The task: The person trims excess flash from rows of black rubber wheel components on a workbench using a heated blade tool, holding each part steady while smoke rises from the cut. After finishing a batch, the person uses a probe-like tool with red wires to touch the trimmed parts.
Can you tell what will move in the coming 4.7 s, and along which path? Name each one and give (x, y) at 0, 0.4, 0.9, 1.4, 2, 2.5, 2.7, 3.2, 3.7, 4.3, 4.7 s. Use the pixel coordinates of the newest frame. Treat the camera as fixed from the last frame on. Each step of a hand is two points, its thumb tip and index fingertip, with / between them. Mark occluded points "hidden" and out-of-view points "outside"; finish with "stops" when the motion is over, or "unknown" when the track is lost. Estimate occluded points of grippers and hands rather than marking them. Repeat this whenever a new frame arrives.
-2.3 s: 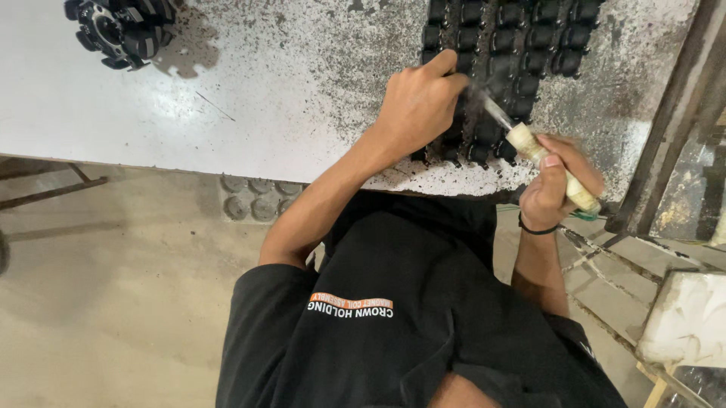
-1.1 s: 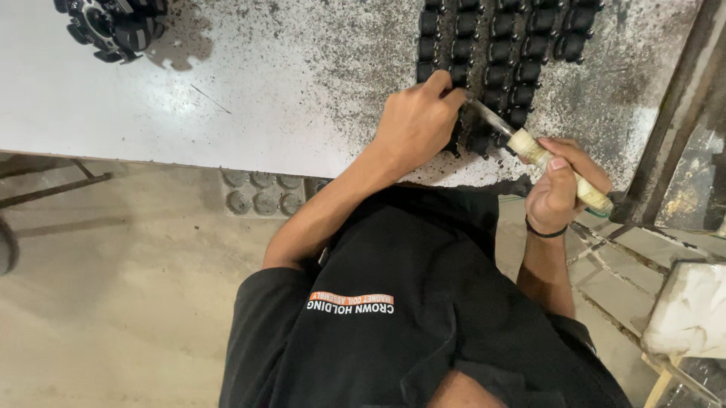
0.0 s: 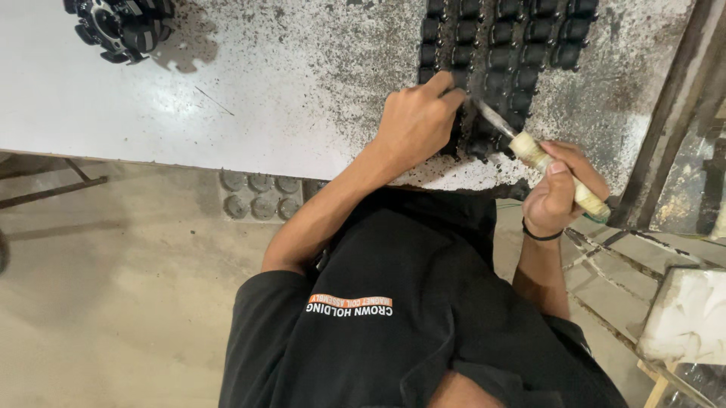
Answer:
cream-handled soldering iron: (535, 156) (568, 161) (533, 180) (534, 184) (523, 189) (517, 214) (512, 211) (511, 209) (516, 210) (686, 224) outside
left hand: (446, 110)/(456, 100) (446, 109)/(446, 99) (446, 133)/(455, 122) (444, 130)/(452, 123) (446, 126)/(451, 119) (437, 153)/(451, 140) (436, 152)/(449, 139) (443, 152)/(450, 141) (436, 149)/(447, 141) (474, 197)/(490, 191) (465, 189)/(469, 186)
right hand: (554, 169)/(569, 156) (583, 173)/(596, 162) (554, 188)/(548, 172) (545, 194)/(547, 176) (538, 193)/(535, 172) (532, 220)/(528, 200) (527, 220)/(527, 201) (529, 217)/(528, 201) (528, 217)/(527, 193) (694, 256)/(677, 222) (686, 227)/(662, 191)

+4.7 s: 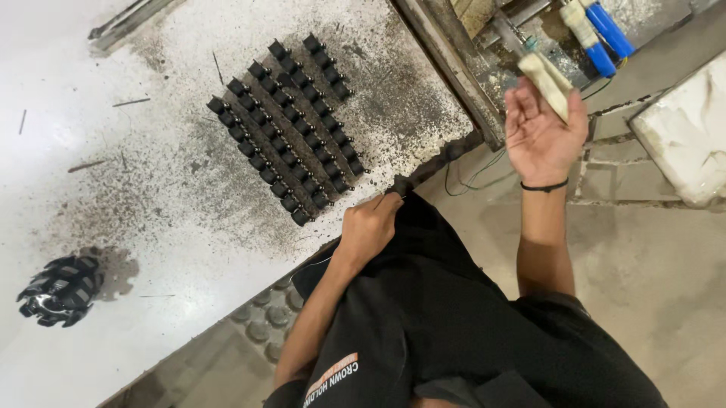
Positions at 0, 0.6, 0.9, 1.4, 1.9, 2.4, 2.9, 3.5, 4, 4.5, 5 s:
cream-handled soldering iron: (540, 75) (511, 71) (511, 71) (511, 71) (511, 71) (511, 71) (511, 71) (511, 71) hidden hidden hidden
soldering iron with long blue handle: (601, 19) (601, 19) (601, 19) (601, 19) (586, 13) (469, 156) (373, 138) (364, 35) (351, 36) (341, 41) (347, 44)
soldering iron with blue and cream taped handle: (582, 29) (575, 22) (553, 36) (613, 89) (560, 38) (560, 38) hidden hidden hidden hidden hidden
thin solder wire: hidden hidden hidden hidden hidden (440, 176) (408, 156) hidden hidden hidden hidden
left hand: (397, 207)/(397, 203) (389, 201)/(388, 196) (388, 200)/(387, 195) (384, 201)/(384, 196) (386, 199)/(388, 191) (434, 181)/(442, 172) (400, 154)/(409, 144) (261, 74)/(263, 62) (268, 81)/(270, 73) (270, 78)/(273, 73) (278, 76)/(276, 78)
right hand: (570, 99)/(530, 92) (553, 57)/(557, 47) (556, 61)/(565, 42) (599, 124)/(617, 102) (582, 31)/(596, 20) (477, 163)/(493, 150) (434, 137)/(404, 87) (368, 42)/(363, 35) (366, 44)/(359, 32) (362, 60)/(353, 43) (369, 56)/(360, 43)

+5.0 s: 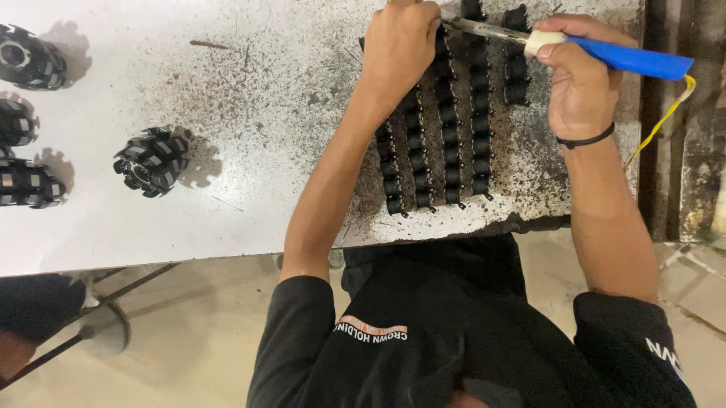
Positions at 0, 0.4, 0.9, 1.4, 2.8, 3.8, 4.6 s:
soldering iron with long blue handle: (567, 49) (566, 47) (575, 44) (570, 60) (578, 56) (573, 88) (579, 80)
thin solder wire: hidden hidden hidden (441, 35) (447, 38) (449, 57) (454, 56)
left hand: (434, 19)/(431, 20) (428, 21)/(433, 16) (432, 15)/(432, 12) (424, 45)/(432, 35) (430, 39)/(437, 35) (429, 63)/(439, 53) (441, 58)/(445, 53)
right hand: (555, 50)/(557, 28) (556, 49)/(560, 25) (572, 39)/(569, 18) (557, 41)/(547, 37) (566, 41)/(551, 40) (561, 70)/(547, 66) (569, 63)/(556, 62)

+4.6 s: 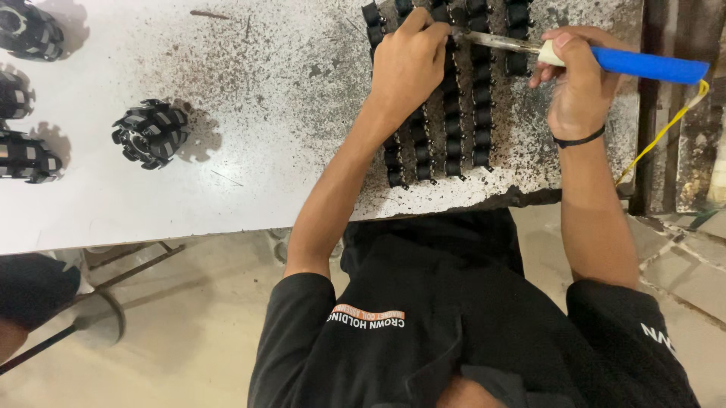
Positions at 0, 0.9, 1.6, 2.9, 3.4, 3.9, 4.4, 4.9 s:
soldering iron with long blue handle: (579, 57) (576, 58) (570, 93) (576, 88) (588, 96) (564, 122) (569, 116) (572, 115)
thin solder wire: (455, 34) (454, 33) (456, 52) (457, 55) (448, 52) (453, 78) (457, 76) (459, 76)
left hand: (442, 36)/(446, 31) (441, 36)/(445, 33) (436, 60)/(447, 50) (444, 58)/(449, 54) (438, 52)/(437, 46) (441, 82)/(445, 77) (444, 85)/(454, 74) (446, 84)/(448, 81)
right hand: (569, 41)/(556, 40) (571, 40)/(557, 40) (565, 76)/(551, 73) (572, 70)/(558, 69) (580, 82)/(570, 77) (559, 107)/(545, 102) (568, 101)/(552, 100) (569, 100)/(553, 98)

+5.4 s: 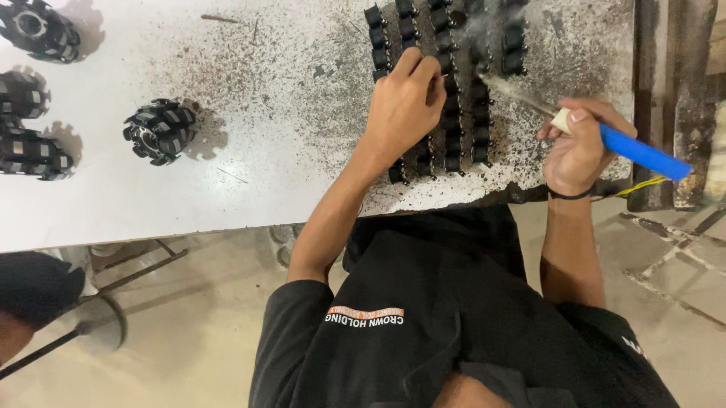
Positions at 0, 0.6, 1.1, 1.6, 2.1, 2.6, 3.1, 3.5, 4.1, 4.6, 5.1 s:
soldering iron with long blue handle: (581, 128) (558, 155) (571, 147) (572, 146) (572, 145) (574, 174) (562, 155) (565, 152) (552, 162) (545, 160) (588, 165)
thin solder wire: (446, 76) (459, 103) hidden hidden hidden (465, 115) (464, 97) (468, 95) (456, 103) (454, 103) (457, 111)
left hand: (441, 81)/(438, 78) (442, 111)/(450, 103) (449, 111)/(460, 102) (455, 108)/(460, 103) (452, 109)/(458, 98) (444, 123)/(453, 110) (450, 108)/(457, 95) (454, 103)/(459, 93) (449, 110)/(449, 99) (447, 109)/(447, 98) (442, 123)/(448, 108)
right hand: (575, 116)/(563, 108) (553, 142)/(540, 133) (569, 130)/(554, 129) (572, 130)/(560, 126) (568, 131)/(556, 126) (578, 155)/(570, 145) (554, 140)/(545, 131) (561, 137)/(550, 130) (534, 145)/(535, 135) (524, 145)/(530, 132) (593, 151)/(583, 148)

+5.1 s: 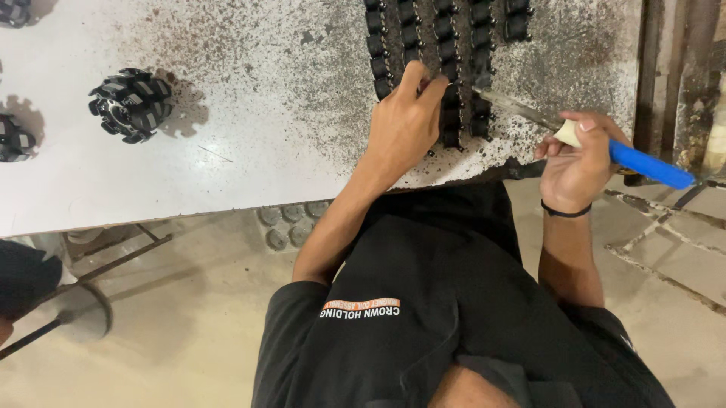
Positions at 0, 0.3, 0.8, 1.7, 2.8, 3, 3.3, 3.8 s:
soldering iron with long blue handle: (584, 139) (580, 137) (577, 136) (585, 132) (580, 170) (584, 171) (583, 171) (589, 164)
thin solder wire: (453, 84) (450, 88) (458, 96) (463, 95) (466, 120) (467, 120) (468, 118) hidden
left hand: (437, 96)/(443, 81) (438, 102)/(444, 87) (445, 106)/(449, 94) (450, 105)/(454, 94) (449, 129)/(456, 116) (452, 130)/(458, 118) stops
right hand: (590, 125)/(580, 122) (588, 121)/(582, 120) (579, 118)/(565, 118) (582, 114)/(564, 117) (579, 154)/(564, 150) (584, 153)/(566, 151) (582, 153)/(569, 149) (589, 145)/(581, 141)

